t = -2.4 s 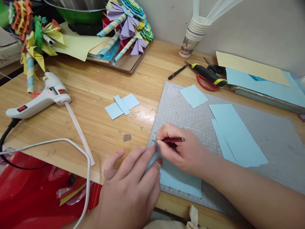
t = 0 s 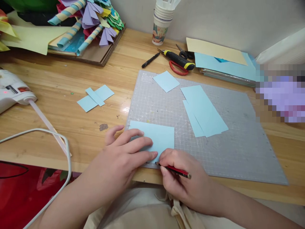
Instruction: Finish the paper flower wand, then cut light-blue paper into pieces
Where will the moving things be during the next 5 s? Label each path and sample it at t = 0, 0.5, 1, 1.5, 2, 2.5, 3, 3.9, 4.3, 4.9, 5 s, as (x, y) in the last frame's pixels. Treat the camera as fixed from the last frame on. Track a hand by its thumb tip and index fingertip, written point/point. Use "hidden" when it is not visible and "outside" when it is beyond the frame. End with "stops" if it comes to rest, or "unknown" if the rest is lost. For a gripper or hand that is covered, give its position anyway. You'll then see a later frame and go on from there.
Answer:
red and black pencil: (174, 170) (174, 170) (174, 170) (174, 171) (175, 169) (175, 166) (174, 165) (177, 118) (165, 121) (178, 127) (182, 119)
light-blue rectangular paper sheet: (153, 140) (153, 140) (153, 140) (153, 140) (153, 140) (153, 140) (153, 140) (153, 140) (148, 147) (147, 143) (151, 137)
left hand: (140, 154)/(157, 159) (141, 155)/(157, 159) (141, 155)/(157, 160) (141, 154)/(157, 159) (142, 155)/(157, 159) (141, 155)/(157, 160) (140, 154)/(157, 161) (132, 154)/(122, 149) (134, 155)/(123, 152) (135, 149)/(117, 127) (137, 146)/(121, 123)
right hand: (164, 169)/(164, 176) (163, 167)/(164, 177) (163, 169)/(164, 179) (163, 169)/(165, 179) (164, 169)/(165, 176) (164, 167)/(166, 174) (163, 167)/(164, 173) (166, 126)/(170, 117) (153, 138)/(158, 123) (161, 143)/(167, 126) (169, 135)/(176, 119)

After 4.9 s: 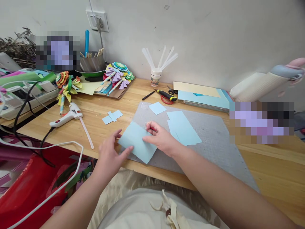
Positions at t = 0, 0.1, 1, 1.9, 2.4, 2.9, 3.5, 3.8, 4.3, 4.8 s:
red and black pencil: (153, 132) (155, 127) (184, 128) (163, 150) stops
light-blue rectangular paper sheet: (138, 142) (140, 138) (159, 132) (157, 133) stops
left hand: (131, 145)/(123, 132) (132, 141)/(126, 130) (152, 134)/(146, 138) (152, 132)/(149, 131) stops
right hand: (143, 139)/(149, 131) (147, 134)/(153, 127) (172, 134)/(175, 133) (163, 155)/(157, 155) stops

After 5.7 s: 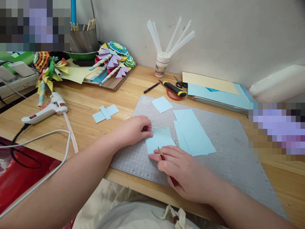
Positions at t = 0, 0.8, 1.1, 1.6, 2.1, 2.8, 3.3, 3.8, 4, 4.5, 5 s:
red and black pencil: (166, 165) (166, 165) (166, 165) (166, 165) (166, 165) (166, 165) (164, 167) (158, 167) (160, 170) (186, 168) (172, 136)
left hand: (152, 135)/(147, 133) (152, 134)/(148, 133) (152, 134)/(148, 133) (152, 135)/(148, 133) (152, 134)/(147, 133) (153, 134)/(148, 133) (152, 135)/(148, 133) (151, 143)/(147, 132) (149, 143)/(145, 132) (150, 142)/(145, 132) (155, 157)/(159, 149)
right hand: (169, 173)/(160, 174) (169, 172)/(161, 174) (169, 172)/(160, 174) (170, 173)/(160, 174) (170, 172)/(161, 175) (170, 172)/(161, 174) (168, 172)/(157, 174) (161, 175)/(155, 176) (163, 179)/(155, 176) (190, 174)/(175, 152) (174, 151)/(171, 150)

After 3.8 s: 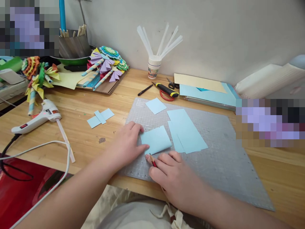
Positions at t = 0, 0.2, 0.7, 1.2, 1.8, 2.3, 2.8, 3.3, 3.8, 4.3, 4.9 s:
red and black pencil: (155, 167) (157, 169) (182, 165) (167, 136) (172, 140) (193, 132) (186, 138) (194, 130) (197, 131) (184, 139) (208, 125)
light-blue rectangular paper sheet: (156, 140) (156, 140) (155, 141) (154, 141) (159, 138) (173, 150) (174, 156) (171, 145) (174, 145) (169, 161) (181, 137)
left hand: (147, 144)/(143, 134) (145, 145)/(141, 134) (146, 143)/(141, 134) (152, 158)/(155, 150) (155, 146)/(155, 139) (175, 137)/(170, 139) (172, 145)/(171, 149) (170, 137)/(164, 143) (167, 133)/(163, 138) (166, 146)/(167, 149) (155, 131)/(155, 134)
right hand: (158, 174)/(153, 176) (161, 178)/(153, 176) (186, 171)/(170, 151) (169, 150)/(166, 149) (171, 144)/(171, 148) (181, 137)/(191, 135) (179, 145)/(183, 144) (186, 138)/(191, 136) (183, 136)/(191, 135) (174, 145)/(180, 144) (193, 125)/(204, 127)

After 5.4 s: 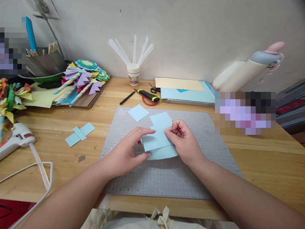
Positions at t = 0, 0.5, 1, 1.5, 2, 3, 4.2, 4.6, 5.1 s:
red and black pencil: (179, 130) (183, 130) (154, 166) (156, 166) (153, 155) (154, 177) (157, 177) (157, 176) (162, 152)
light-blue rectangular paper sheet: (159, 142) (141, 139) (136, 161) (135, 160) (134, 158) (134, 157) (135, 156) stops
left hand: (148, 152)/(156, 133) (126, 143)/(131, 137) (127, 177)/(134, 173) (125, 179)/(128, 177) (124, 182)/(134, 171) (128, 183)/(136, 173) (128, 181)/(131, 176) (121, 184)/(120, 184) (130, 170)/(133, 165)
right hand: (166, 130)/(175, 132) (170, 135)/(176, 133) (152, 179)/(150, 176) (151, 169)/(152, 173) (148, 159)/(150, 157) (153, 182)/(141, 176) (164, 185)/(151, 167) (165, 186)/(150, 166) (159, 157)/(157, 156)

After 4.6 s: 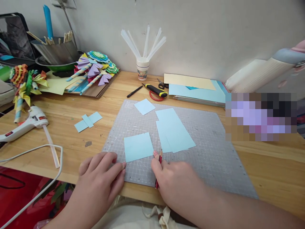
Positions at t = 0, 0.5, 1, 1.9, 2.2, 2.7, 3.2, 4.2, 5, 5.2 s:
red and black pencil: (159, 168) (166, 145) (171, 135) (164, 136) (169, 137) (164, 138) (165, 140) (166, 135) (167, 139) (165, 140)
light-blue rectangular paper sheet: (139, 147) (140, 146) (147, 159) (147, 153) (147, 153) (144, 148) (145, 149) (139, 173) (150, 159) (150, 160)
left hand: (123, 170)/(122, 170) (132, 159)/(136, 154) (118, 152)/(130, 159) (132, 151)/(138, 139) (131, 151)/(135, 139) (130, 153)/(135, 141) (129, 153)/(134, 141) (140, 156)/(134, 158) (136, 153)/(142, 145) (136, 153)/(142, 144)
right hand: (165, 178)/(153, 158) (162, 149)/(160, 149) (158, 141)/(166, 140) (160, 139)/(161, 139) (159, 140)/(165, 140) (158, 139)/(162, 140) (159, 141)/(163, 141) (163, 137)/(170, 139) (160, 142)/(163, 141) (162, 143)/(163, 142)

